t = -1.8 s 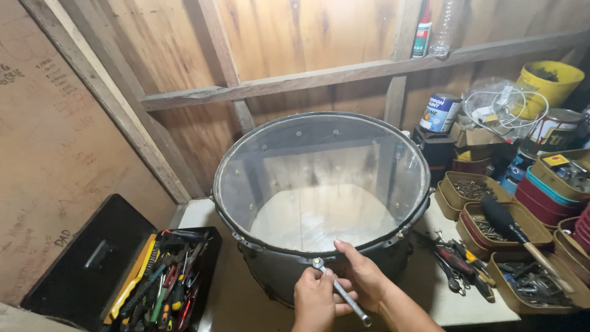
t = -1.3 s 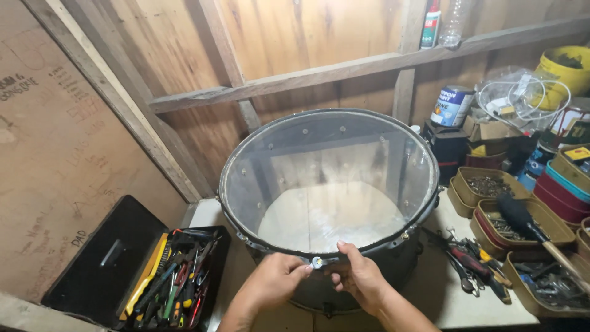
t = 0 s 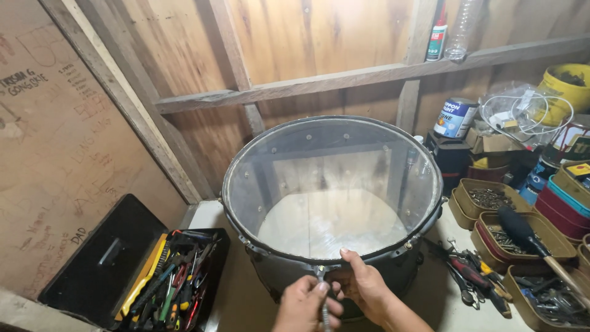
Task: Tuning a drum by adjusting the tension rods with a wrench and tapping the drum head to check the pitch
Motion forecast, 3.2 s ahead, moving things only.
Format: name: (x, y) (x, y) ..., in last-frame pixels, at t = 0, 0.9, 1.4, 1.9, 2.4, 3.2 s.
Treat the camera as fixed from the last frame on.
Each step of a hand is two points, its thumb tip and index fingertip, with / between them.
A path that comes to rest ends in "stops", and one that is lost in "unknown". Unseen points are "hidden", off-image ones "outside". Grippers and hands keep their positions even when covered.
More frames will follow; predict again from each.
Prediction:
silver combination wrench: (324, 302) (318, 279) (309, 283) (348, 298) (314, 277) (335, 302)
left hand: (326, 284)/(333, 291) (319, 281)/(326, 294) (309, 287)/(311, 294) (337, 278)/(344, 283) (315, 283)/(318, 297) (335, 284)/(341, 292)
right hand: (342, 252)/(327, 278) (350, 253)/(322, 285) (351, 243)/(324, 283) (345, 252)/(335, 286) stops

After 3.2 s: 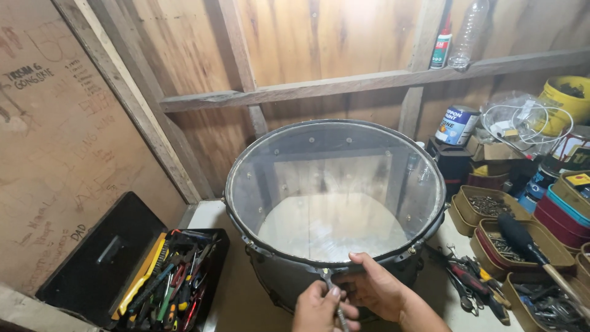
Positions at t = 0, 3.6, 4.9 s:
black drum with clear head: (335, 213) (324, 215) (322, 219)
silver combination wrench: (337, 305) hidden (252, 268)
right hand: (351, 255)/(334, 287) (437, 192)/(457, 208) (371, 249)/(352, 274)

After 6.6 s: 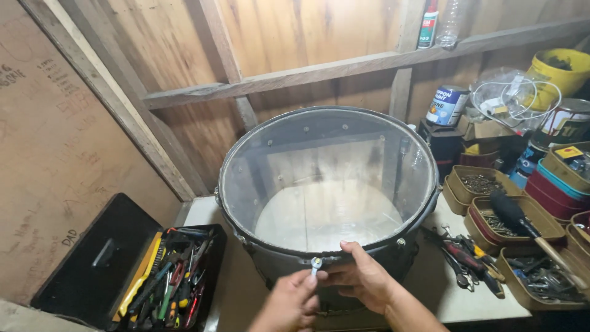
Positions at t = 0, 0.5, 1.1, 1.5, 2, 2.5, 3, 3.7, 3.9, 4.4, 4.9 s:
silver combination wrench: (313, 275) (306, 282) (310, 268) (296, 260) (344, 290) (302, 268) (308, 281) (315, 274) (301, 268) (293, 263) (337, 291)
left hand: (316, 275)/(326, 280) (309, 279)/(314, 286) (310, 270)/(315, 282) (297, 271)/(298, 278) (332, 269)/(338, 273) (298, 277)/(298, 286) (308, 290)/(310, 292) (323, 282)/(326, 284) (296, 275)/(292, 283) (287, 275)/(288, 280) (336, 280)/(344, 278)

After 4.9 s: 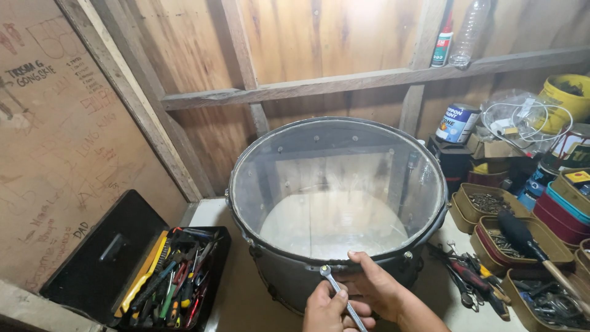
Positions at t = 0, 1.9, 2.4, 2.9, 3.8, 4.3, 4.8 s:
silver combination wrench: (345, 301) hidden hidden (267, 279) (279, 278) (332, 307) (315, 283)
right hand: (349, 256)/(330, 291) (345, 176)/(331, 161) (359, 170)/(353, 156) (440, 184)/(456, 202) (357, 277)/(351, 298) (350, 253)/(330, 288) (349, 254)/(331, 286)

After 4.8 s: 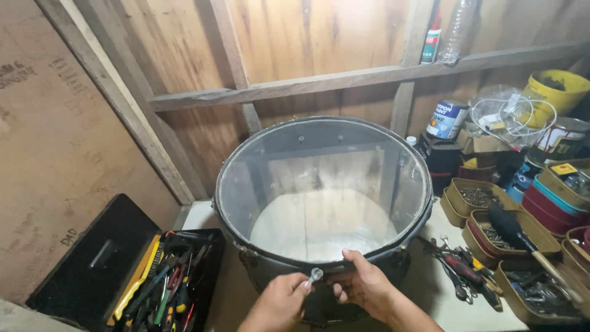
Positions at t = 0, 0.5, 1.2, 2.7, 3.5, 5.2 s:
silver combination wrench: (311, 280) (326, 302) (328, 303) (306, 281) (325, 291) (240, 254)
left hand: (308, 283)/(304, 300) (324, 283)/(338, 292) (322, 284)/(336, 290) (307, 284)/(318, 291) (319, 275)/(334, 282) (253, 260)/(233, 235)
right hand: (344, 251)/(327, 283) (345, 251)/(329, 284) (344, 251)/(328, 283) (340, 249)/(322, 282) (340, 250)/(325, 284) (381, 248)/(382, 279)

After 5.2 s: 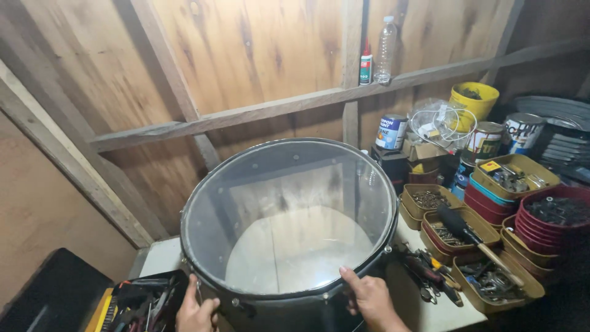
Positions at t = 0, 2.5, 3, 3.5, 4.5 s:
silver combination wrench: (199, 295) hidden hidden outside (294, 305)
right hand: (341, 267)/(345, 298) (286, 191)/(274, 168) (293, 194)/(283, 176) (328, 300)/(328, 329) (319, 269)/(310, 307)

